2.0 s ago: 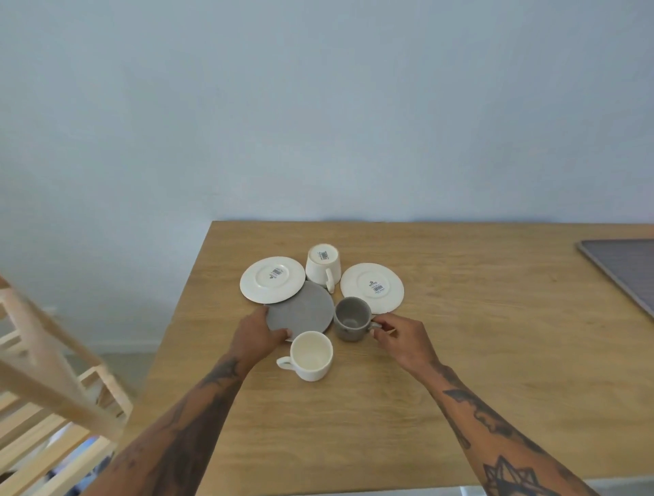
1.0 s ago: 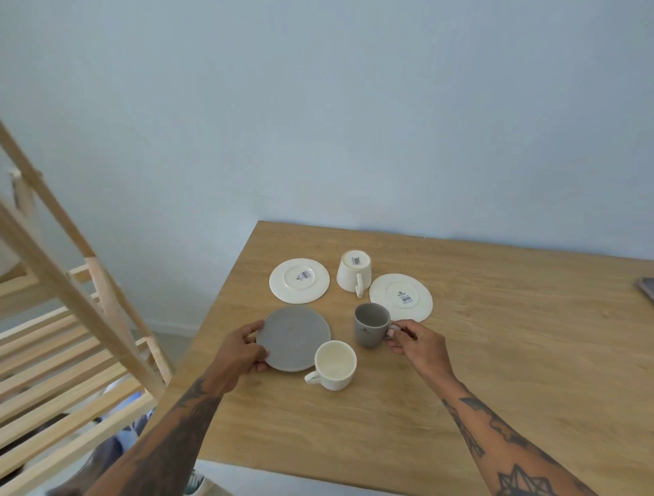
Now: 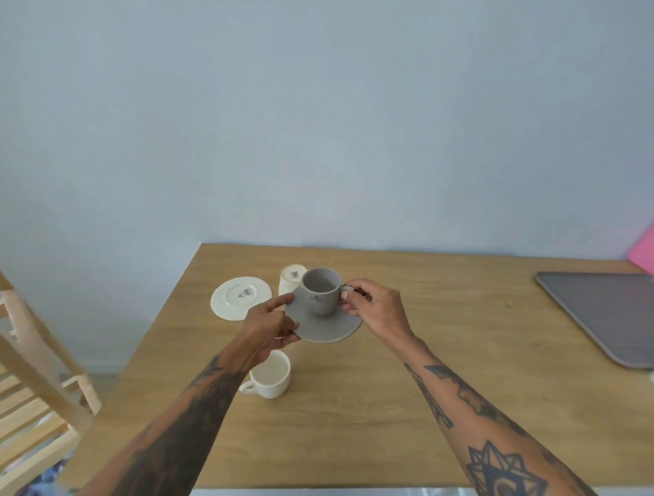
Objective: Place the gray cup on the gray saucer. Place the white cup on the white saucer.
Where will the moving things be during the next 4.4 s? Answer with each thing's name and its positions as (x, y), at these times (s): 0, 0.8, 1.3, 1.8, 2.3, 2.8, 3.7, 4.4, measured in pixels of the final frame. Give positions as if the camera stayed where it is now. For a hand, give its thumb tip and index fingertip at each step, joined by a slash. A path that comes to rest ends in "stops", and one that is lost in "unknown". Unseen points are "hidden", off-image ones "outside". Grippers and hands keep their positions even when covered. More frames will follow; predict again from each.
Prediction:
gray cup: (322, 290) (361, 330) (387, 360) stops
gray saucer: (324, 319) (358, 353) (386, 381) (386, 385) (381, 380) stops
white saucer: (339, 305) (339, 305) (339, 305) (339, 305) (339, 305) (339, 305) (335, 297) (290, 301)
left hand: (295, 329)/(296, 300) (330, 359)/(329, 329) (357, 389)/(349, 359) (363, 392)/(347, 367) (320, 337)/(322, 329) (308, 302)/(311, 304) (307, 286)/(312, 303) (258, 305)/(258, 299)
right hand: (348, 295)/(343, 291) (386, 331)/(385, 322) (406, 358)/(402, 357) (405, 356)/(402, 347) (412, 337)/(410, 338) (365, 293)/(366, 301) (355, 286)/(352, 285) (319, 314)/(326, 301)

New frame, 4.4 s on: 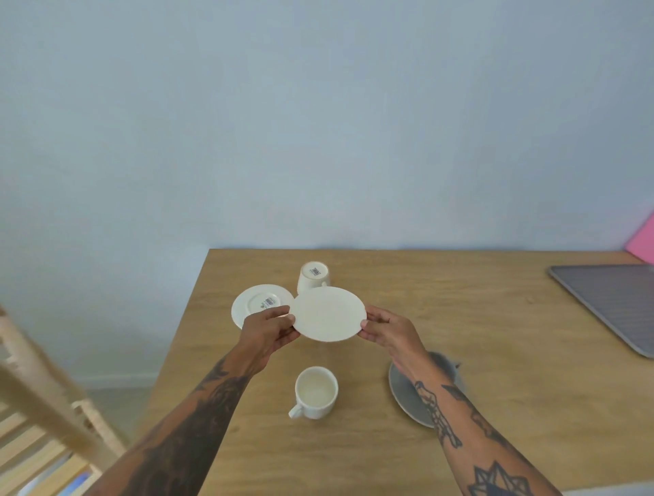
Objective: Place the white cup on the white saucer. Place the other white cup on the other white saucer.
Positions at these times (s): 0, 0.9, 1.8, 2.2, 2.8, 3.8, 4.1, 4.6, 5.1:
small white cup: (316, 392) (316, 392) (310, 363) (327, 335) (330, 338) (331, 363) (324, 360) stops
white saucer: (328, 313) (328, 347) (332, 346) (327, 359) (327, 360) (328, 384) (322, 379) stops
left hand: (294, 320)/(290, 312) (293, 361)/(292, 355) (291, 366)/(288, 376) (312, 335)/(307, 344) (312, 334)/(305, 346) (316, 366)/(302, 365) (271, 345)/(264, 349) (279, 335)/(267, 309) (279, 329)/(271, 319)
right hand: (361, 326)/(363, 310) (363, 363)/(357, 345) (352, 365)/(354, 339) (353, 367)/(355, 341) (353, 365)/(354, 340) (346, 351)/(343, 352) (347, 329)/(346, 331) (319, 300)/(326, 295) (324, 302)/(324, 302)

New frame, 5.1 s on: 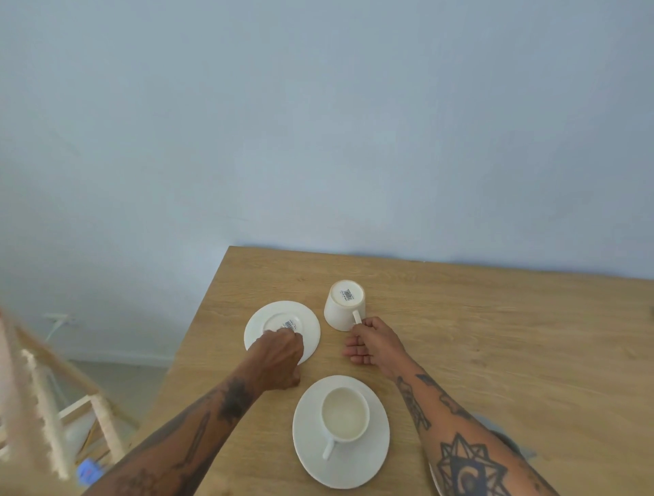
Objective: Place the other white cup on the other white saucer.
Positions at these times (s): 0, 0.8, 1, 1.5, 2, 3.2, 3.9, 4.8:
large white cup: (345, 305) (345, 305) (345, 305) (345, 305) (345, 305) (353, 311) (303, 327) (282, 337)
white saucer: (282, 328) (295, 351) (296, 351) (291, 340) (288, 347) (287, 359) (284, 364) (284, 365)
left hand: (294, 360)/(287, 343) (266, 347)/(260, 355) (259, 353)/(257, 360) (255, 335)/(255, 353) (248, 352)/(250, 345) (253, 366)/(250, 350) (252, 366)/(246, 346) (259, 325)/(259, 332)
right hand: (352, 330)/(352, 329) (327, 344)/(327, 344) (335, 343)/(337, 343) (324, 328)/(320, 323) (324, 339)/(319, 323) (364, 325)/(353, 335) (336, 326)/(331, 324) (301, 327)/(304, 319)

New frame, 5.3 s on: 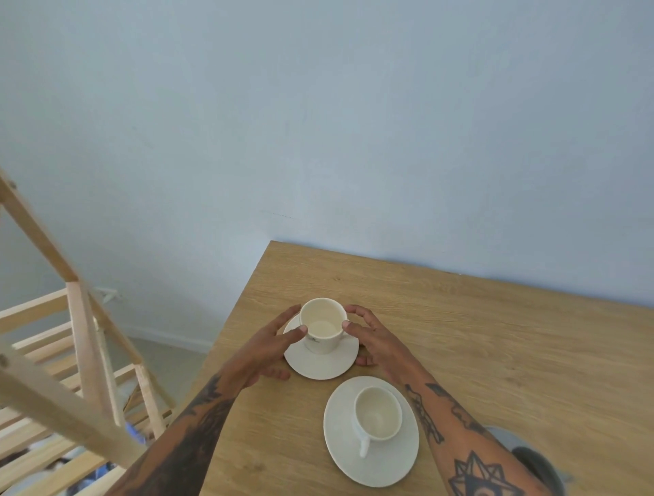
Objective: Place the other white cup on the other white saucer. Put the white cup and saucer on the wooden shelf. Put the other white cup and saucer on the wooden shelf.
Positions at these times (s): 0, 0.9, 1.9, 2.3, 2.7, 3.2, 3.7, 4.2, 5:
large white cup: (323, 324) (323, 276) hidden hidden outside outside outside outside outside
white saucer: (321, 352) (319, 308) hidden hidden outside outside outside outside outside
left hand: (310, 325)/(301, 304) (303, 279)/(303, 250) unknown
right hand: (342, 322)/(341, 310) (350, 273)/(349, 259) outside unknown

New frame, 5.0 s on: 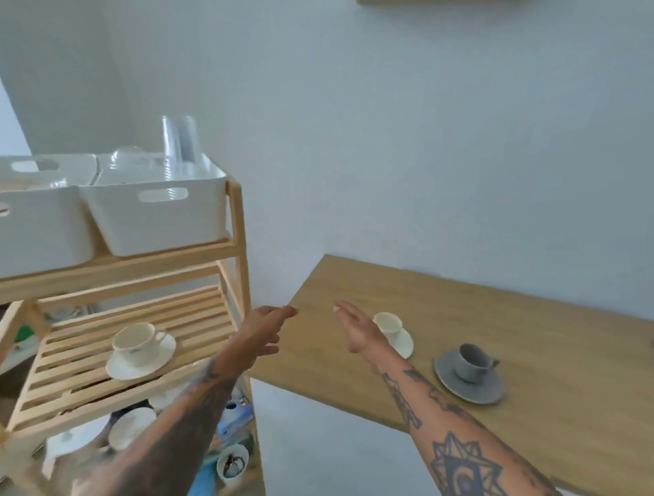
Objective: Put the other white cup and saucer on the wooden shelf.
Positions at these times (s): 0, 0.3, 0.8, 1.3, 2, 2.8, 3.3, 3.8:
small white cup: (387, 326) (387, 326) (387, 326) (392, 325) (402, 323) (401, 281) (346, 260) (114, 336)
white saucer: (400, 344) (400, 344) (400, 344) (386, 340) (397, 337) (397, 298) (345, 283) (116, 368)
left hand: (297, 306)/(289, 314) (376, 316)/(367, 323) (380, 311)/(370, 320) (384, 314)/(376, 311) (392, 311)/(392, 305) (392, 273)/(394, 266) (332, 255)/(332, 244) (89, 335)/(88, 320)
right hand: (336, 307)/(333, 301) (425, 327)/(420, 322) (409, 320)/(409, 320) (403, 320)/(402, 320) (413, 321)/(415, 317) (414, 279)/(413, 275) (363, 252)/(359, 246) (137, 320)/(136, 310)

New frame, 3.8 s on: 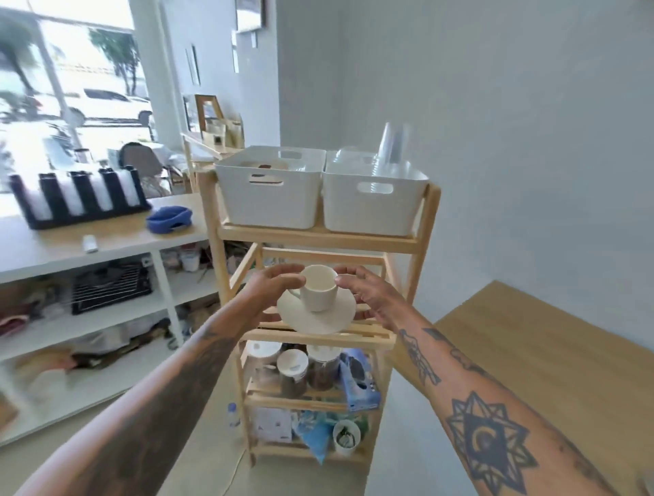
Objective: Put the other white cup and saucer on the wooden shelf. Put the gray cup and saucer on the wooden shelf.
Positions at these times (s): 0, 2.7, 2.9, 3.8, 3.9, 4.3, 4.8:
small white cup: (318, 287) (280, 277) stops
white saucer: (316, 310) (281, 288) stops
right hand: (335, 281)/(334, 273) (310, 256)/(319, 260) (343, 272)/(348, 277) outside outside outside outside

